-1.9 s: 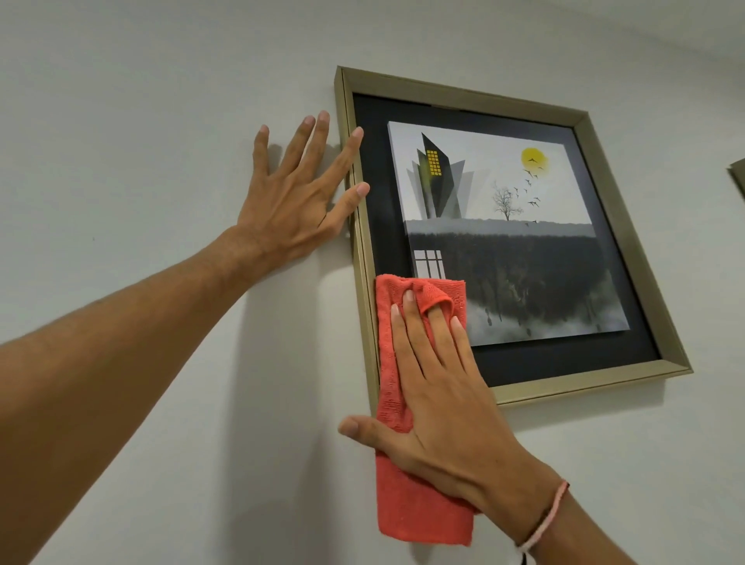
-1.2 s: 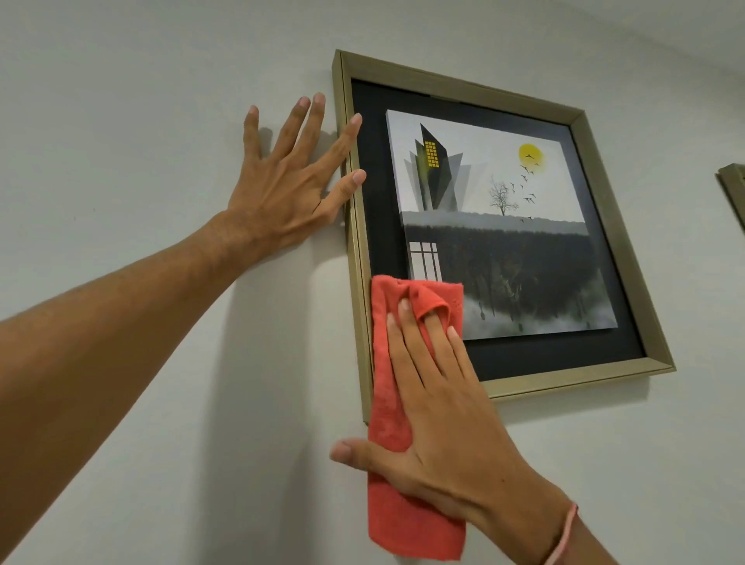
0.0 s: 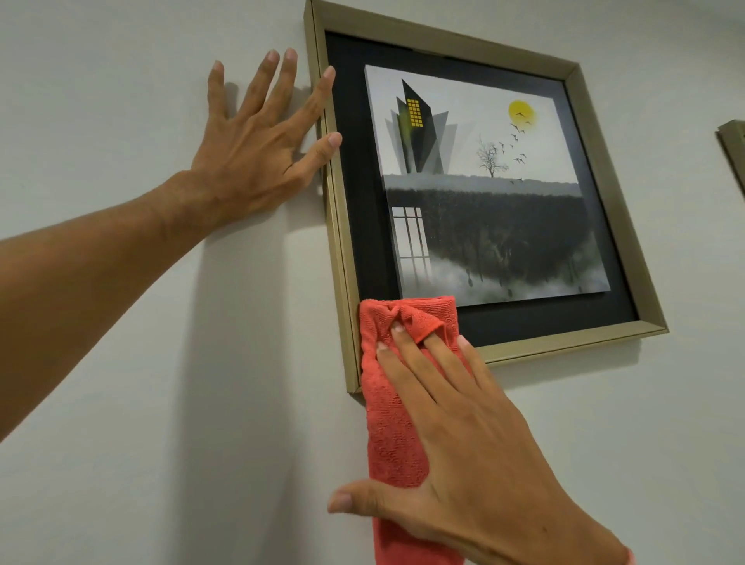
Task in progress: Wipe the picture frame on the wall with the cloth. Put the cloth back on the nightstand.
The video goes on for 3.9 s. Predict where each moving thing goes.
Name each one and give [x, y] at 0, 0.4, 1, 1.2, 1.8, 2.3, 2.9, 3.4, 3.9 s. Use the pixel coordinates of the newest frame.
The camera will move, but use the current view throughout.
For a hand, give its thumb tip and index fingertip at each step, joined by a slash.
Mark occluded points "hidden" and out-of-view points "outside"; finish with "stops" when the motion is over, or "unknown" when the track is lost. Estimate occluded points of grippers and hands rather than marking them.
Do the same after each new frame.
red folded cloth: [410, 433] [452, 434] [434, 442] [424, 448] [436, 444] outside hidden hidden hidden
left hand: [333, 137]/[324, 64] [332, 137]/[324, 64] [334, 141]/[322, 67] [334, 140]/[322, 67] [320, 152]/[297, 85] outside/[264, 562] unknown
right hand: [333, 505]/[380, 327] [399, 451]/[426, 326] [349, 472]/[389, 325] [341, 448]/[369, 329] [395, 338]/[405, 318] [300, 397]/[320, 357] unknown

